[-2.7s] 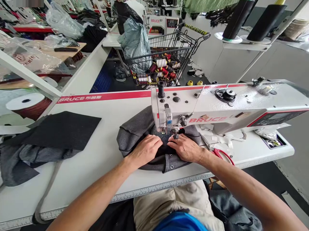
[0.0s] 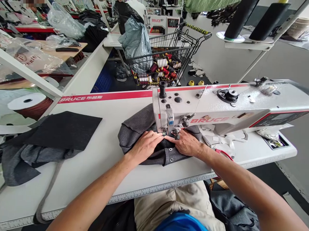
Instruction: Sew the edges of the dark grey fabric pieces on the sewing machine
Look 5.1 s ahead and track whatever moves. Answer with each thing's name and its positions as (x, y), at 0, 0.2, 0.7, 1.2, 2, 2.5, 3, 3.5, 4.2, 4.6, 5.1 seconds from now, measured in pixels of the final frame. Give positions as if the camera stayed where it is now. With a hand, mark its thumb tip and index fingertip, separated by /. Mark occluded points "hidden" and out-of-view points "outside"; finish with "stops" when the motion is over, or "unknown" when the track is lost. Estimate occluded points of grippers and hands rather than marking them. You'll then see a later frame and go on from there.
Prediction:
grey and black fabric hood with eyelets: (157, 136) (158, 136) (158, 140) (158, 137) (158, 137) (160, 149) (161, 157) (160, 152) (161, 156) (160, 153) (159, 145)
left hand: (158, 141)/(165, 138) (160, 144)/(166, 143) (160, 152)/(166, 147) (160, 148)/(165, 146) (162, 160)/(163, 151) (153, 193)/(160, 194) (172, 154)/(179, 145) (165, 156)/(170, 143) (166, 173)/(169, 154) (165, 172)/(168, 152) (163, 161)/(165, 145)
right hand: (175, 142)/(165, 137) (175, 145)/(165, 142) (172, 163)/(166, 154) (174, 158)/(166, 147) (173, 169)/(171, 158) (180, 177)/(180, 177) (181, 204)/(183, 206) (173, 160)/(164, 144) (175, 172)/(168, 155) (176, 174)/(169, 151) (173, 164)/(170, 141)

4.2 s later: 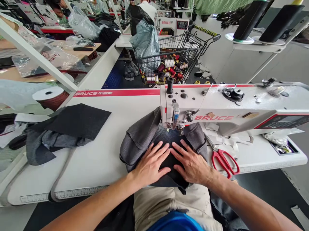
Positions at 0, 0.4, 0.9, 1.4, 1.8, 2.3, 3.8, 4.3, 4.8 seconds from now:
grey and black fabric hood with eyelets: (163, 151) (163, 148) (162, 141) (160, 134) (159, 129) (157, 123) (156, 125) (154, 122) (154, 117)
left hand: (167, 167)/(171, 150) (166, 166)/(170, 148) (165, 157)/(168, 142) (165, 149)/(166, 135) (165, 144)/(165, 133) (164, 138)/(163, 131) (165, 148)/(167, 140) (160, 146)/(169, 145) (158, 141)/(167, 141)
right hand: (176, 167)/(170, 150) (177, 170)/(171, 148) (174, 160)/(172, 138) (172, 151)/(173, 135) (172, 145)/(174, 134) (171, 138)/(176, 132) (173, 150)/(170, 143) (171, 145)/(170, 138) (171, 140)/(170, 132)

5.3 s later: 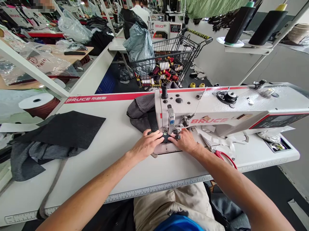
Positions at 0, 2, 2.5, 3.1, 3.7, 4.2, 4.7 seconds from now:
grey and black fabric hood with eyelets: (149, 117) (151, 109) (137, 116) (126, 141) (131, 136) (125, 146) (122, 153)
left hand: (155, 142)/(164, 140) (153, 135)/(158, 132) (116, 140)/(124, 139) (124, 129)/(131, 124) (130, 115)/(126, 113) (106, 118)/(111, 119) (98, 131)/(100, 128)

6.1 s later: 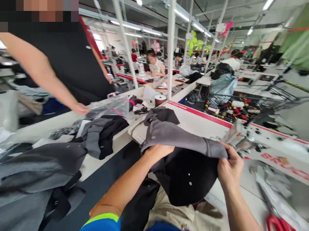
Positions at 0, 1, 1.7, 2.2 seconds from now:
grey and black fabric hood with eyelets: (186, 162) (196, 172) (133, 215) (140, 205)
right hand: (218, 152)/(215, 144) (229, 155)/(224, 143) (161, 204)/(154, 204) (176, 187)/(170, 179)

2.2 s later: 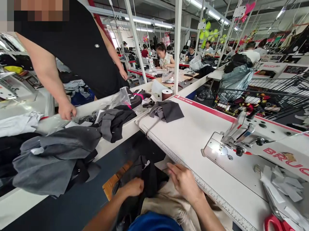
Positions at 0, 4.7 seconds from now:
grey and black fabric hood with eyelets: (140, 183) (152, 170)
left hand: (149, 171)/(146, 174) (171, 113)/(171, 108)
right hand: (171, 170)/(166, 164) (192, 161)/(191, 152)

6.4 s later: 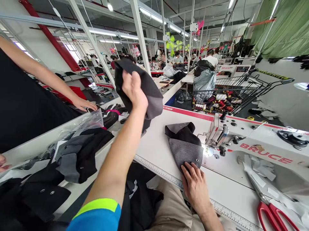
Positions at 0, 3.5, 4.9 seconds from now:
dark grey and black fabric piece: (140, 91) (167, 168) (172, 166)
left hand: (137, 76)/(148, 82) (162, 123)/(161, 127) (199, 163)/(201, 161)
right hand: (185, 176)/(181, 166) (191, 184)/(186, 203) (203, 181)/(198, 175)

